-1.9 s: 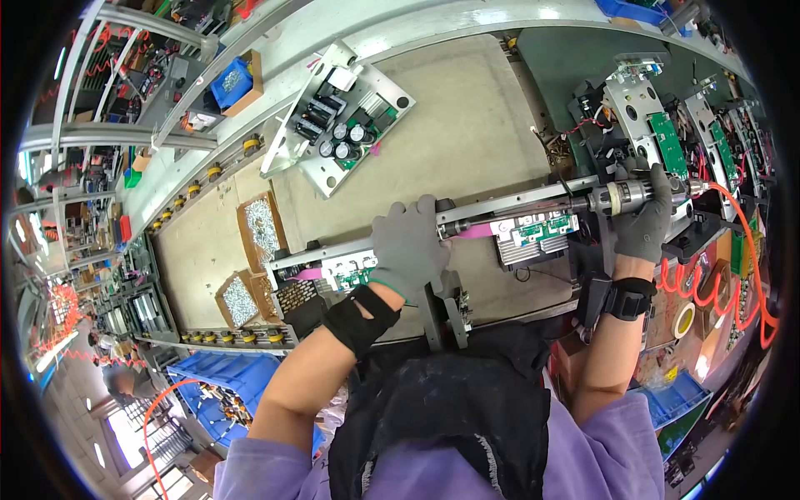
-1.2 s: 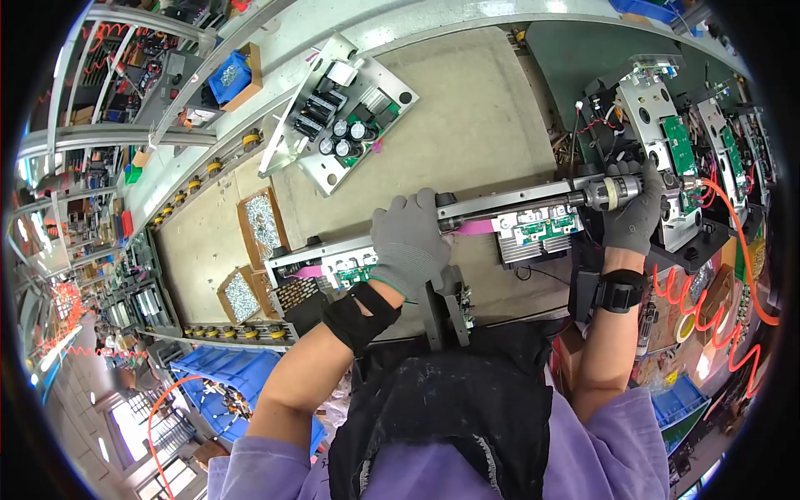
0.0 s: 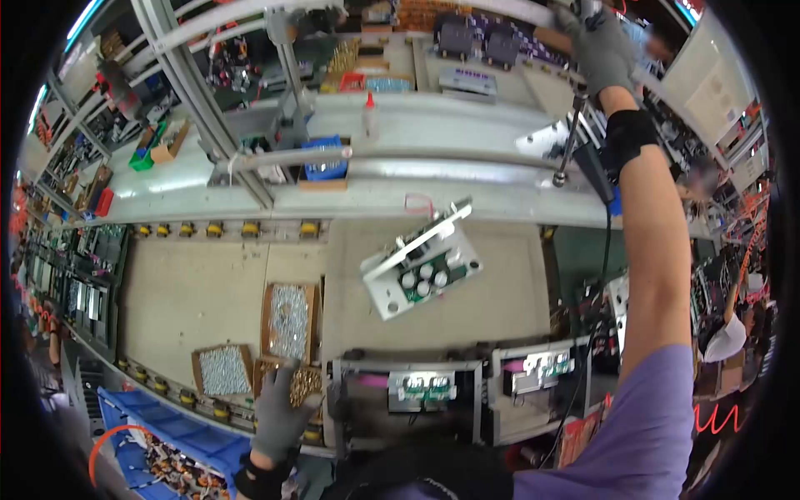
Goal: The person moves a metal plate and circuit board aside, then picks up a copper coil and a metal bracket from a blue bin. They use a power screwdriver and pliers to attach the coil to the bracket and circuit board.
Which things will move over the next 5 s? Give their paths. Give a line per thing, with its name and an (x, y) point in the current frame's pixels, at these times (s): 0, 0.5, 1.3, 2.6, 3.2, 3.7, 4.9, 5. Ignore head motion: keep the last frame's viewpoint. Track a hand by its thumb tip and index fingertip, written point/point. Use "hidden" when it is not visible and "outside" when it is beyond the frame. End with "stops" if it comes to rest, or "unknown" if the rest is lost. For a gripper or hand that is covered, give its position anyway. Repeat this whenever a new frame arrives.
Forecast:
pneumatic driver with long socket shaft: (588, 37) (551, 80) (551, 80) (551, 80) (551, 80) (551, 80) hidden hidden
dark metal chassis with heatsink and circuit board: (410, 394) (414, 397) (323, 358) (492, 369) stops
dark metal chassis with heatsink and circuit board: (540, 381) (540, 381) (538, 351) (552, 356) (552, 356) (552, 356) hidden hidden
metal bracket plate with capacitor circuit board: (422, 275) (422, 275) (422, 275) (440, 272) (425, 267) (318, 317) (127, 462) (133, 466)
metal bracket plate with capacitor circuit board: (416, 240) (416, 240) (416, 240) (416, 240) (408, 218) (350, 222) outside outside
left hand: (327, 398)/(296, 360) (354, 379)/(355, 344) (276, 428)/(288, 412) (394, 312)/(395, 307) (411, 288)/(407, 287) (296, 371)/(295, 357) (120, 482)/(113, 473) (117, 484)/(111, 475)
right hand: (562, 14)/(585, 14) (550, 355)/(553, 341) (507, 421)/(510, 411) (546, 424)/(535, 406) (386, 221)/(378, 210) (396, 214)/(378, 199) unknown

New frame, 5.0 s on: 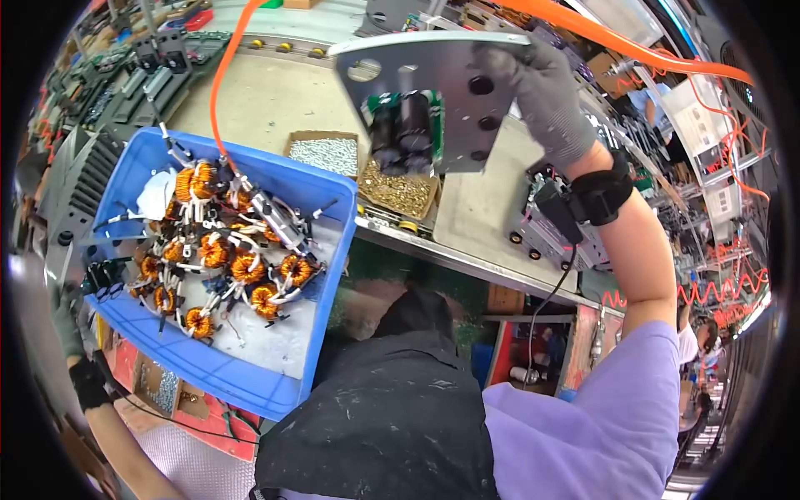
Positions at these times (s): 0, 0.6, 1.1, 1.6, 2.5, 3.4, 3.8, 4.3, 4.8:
metal bracket plate with capacitor circuit board: (102, 269) (111, 291) stops
metal bracket plate with capacitor circuit board: (425, 106) (284, 190) (210, 379) (228, 377) (246, 375) stops
silver and black power screwdriver with orange hose: (272, 216) (272, 216) (272, 216) (272, 216) (228, 262) (269, 239) (257, 338) (265, 328) (304, 211)
small brass screw: hidden hidden hidden hidden hidden hidden (151, 404) (154, 386) (175, 192)
left hand: (64, 292)/(60, 280) (78, 321)/(66, 308) (164, 389)/(152, 364) (209, 389)/(178, 380) (151, 376)/(140, 335) (211, 370)/(211, 367) (139, 407)/(153, 398) (136, 387)/(156, 380) (154, 208)/(152, 207)
right hand: (480, 56)/(470, 42) (334, 119)/(326, 105) (240, 419)/(196, 379) (257, 292)/(241, 287) (198, 337)/(180, 323) (168, 347)/(210, 309) (204, 401)/(193, 359) (233, 374)/(208, 334) (273, 193)/(265, 195)

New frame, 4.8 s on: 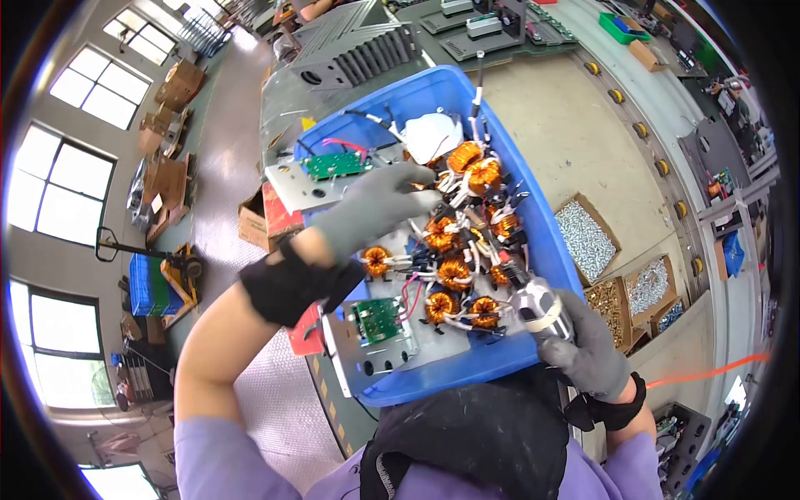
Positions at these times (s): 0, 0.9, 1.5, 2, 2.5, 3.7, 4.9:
metal bracket plate with capacitor circuit board: (372, 335) (372, 335) (381, 337) (335, 334) stops
silver and black power screwdriver with orange hose: (540, 309) (561, 282) (431, 298) (434, 312) (459, 335) (488, 320) (480, 325)
large copper coil with white leads: (464, 156) (418, 142) (247, 334) (281, 345) (303, 334) (290, 342) (278, 345)
left hand: (433, 200)/(429, 181) (438, 170)/(440, 139) (261, 344)/(229, 322) (259, 342)/(287, 325) (305, 330)/(304, 312) (319, 348)/(316, 327) (270, 259)/(275, 252)
right hand: (543, 350)/(533, 300) (550, 311)/(546, 283) (373, 346)/(383, 336) (382, 363)/(389, 327) (434, 376)/(428, 322) (438, 348)/(411, 312) (434, 343)/(412, 311)

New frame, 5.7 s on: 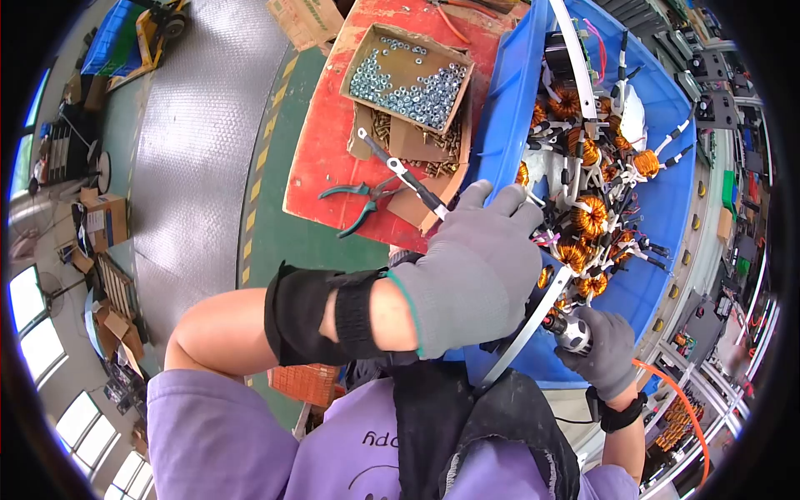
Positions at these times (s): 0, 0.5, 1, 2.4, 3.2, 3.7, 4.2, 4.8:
silver and black power screwdriver with orange hose: (572, 334) (572, 333) (577, 342) (581, 330) (578, 326) (602, 348) (570, 359) (551, 368)
left hand: (511, 283)/(514, 272) (488, 299)/(495, 283) (476, 314)/(469, 289) (496, 287)/(491, 273) (419, 170)/(420, 158) (434, 178)/(438, 171) (349, 123)/(360, 92) (463, 298)/(507, 265)
right hand: (564, 352)/(580, 315) (564, 352)/(581, 314) (570, 363)/(589, 322) (586, 348)/(599, 307) (582, 346)/(597, 299) (579, 365)/(625, 322) (534, 384)/(594, 324) (517, 396)/(576, 336)

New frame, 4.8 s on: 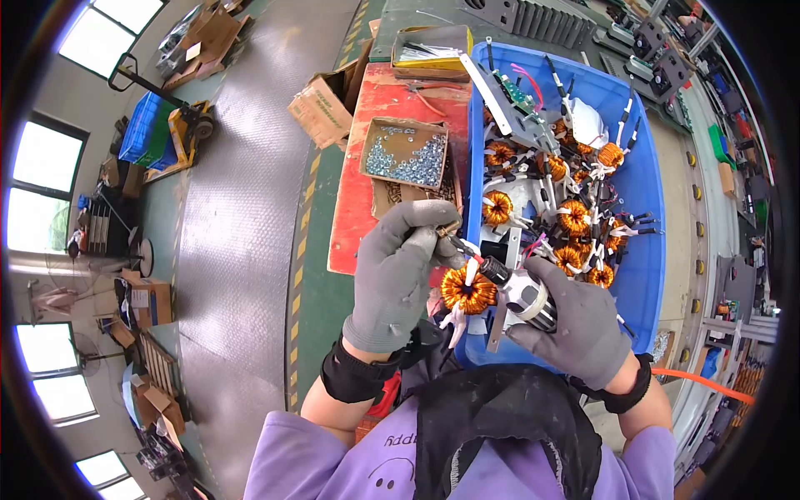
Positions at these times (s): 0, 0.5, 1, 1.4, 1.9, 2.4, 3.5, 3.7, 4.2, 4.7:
silver and black power screwdriver with orange hose: (528, 297) (538, 309) (556, 325) (581, 339) (557, 346) (559, 338) (567, 335) stops
green-handled needle-nose pliers: hidden hidden hidden hidden hidden hidden (365, 166) (376, 155) (394, 165) (375, 313)
small brass screw: (446, 230) (464, 253) (501, 263) (531, 298) (505, 316) (499, 316) hidden hidden hidden hidden
small silver nut: hidden hidden hidden hidden hidden hidden hidden hidden (416, 152) (438, 192)
left hand: (426, 231)/(445, 209) (448, 229)/(451, 214) (492, 256)/(483, 223) (476, 311)/(500, 261) (491, 299)/(502, 263) (481, 299)/(496, 265) (365, 181)/(368, 173) (380, 177)/(379, 171) (383, 180)/(382, 174) (374, 323)/(375, 314)
right hand: (512, 332)/(533, 263) (526, 344)/(544, 274) (546, 366)/(561, 295) (583, 382)/(583, 318) (572, 375)/(566, 328) (574, 366)/(569, 314) (570, 360)/(565, 303) (568, 357)/(566, 303) stops

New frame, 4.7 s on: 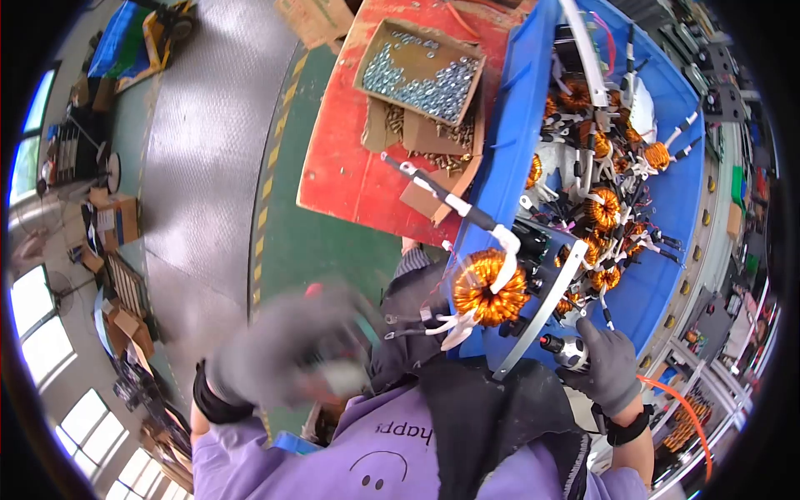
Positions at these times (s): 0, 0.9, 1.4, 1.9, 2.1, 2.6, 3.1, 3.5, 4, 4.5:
metal bracket plate with capacitor circuit board: (585, 52) (585, 52) (585, 52) (585, 52) (585, 52) (585, 52) (585, 52) (593, 65) (553, 316) (525, 289)
metal bracket plate with capacitor circuit board: (540, 300) (540, 300) (540, 300) (540, 300) (540, 300) (504, 356) (654, 341) (637, 309) (649, 323) (638, 314)
silver and black power screwdriver with orange hose: (571, 354) (576, 355) (577, 354) (575, 350) (576, 349) (512, 338) (716, 383) (688, 359) (692, 393) (618, 393)
large copper coil with white leads: (490, 287) (490, 287) (490, 287) (490, 287) (490, 287) (479, 285) (663, 360) (652, 360) (659, 370) (654, 372)
green-handled needle-nose pliers: (362, 331) (455, 368) (455, 368) (459, 370) (455, 369) (348, 293) (454, 161) (565, 13) (559, 328) (402, 210)
small silver nut: (464, 138) (511, 324) (508, 328) (511, 330) (506, 333) hidden hidden hidden hidden hidden
left hand: (363, 357)/(363, 335) (436, 400)/(433, 381) (430, 403)/(429, 379) (431, 406)/(426, 383) (426, 406)/(420, 383) (347, 346)/(351, 330) (475, 215)/(471, 192) (600, 40)/(588, 38) (576, 373)/(567, 334) (417, 241)/(398, 227)
right hand: (563, 371)/(579, 323) (564, 372)/(580, 324) (573, 358)/(589, 317) (577, 352)/(592, 310) (583, 353)/(595, 314) (537, 351)/(544, 313) (687, 398)/(714, 368) (674, 370)/(688, 346) (670, 399)/(689, 375) (591, 416)/(622, 365)

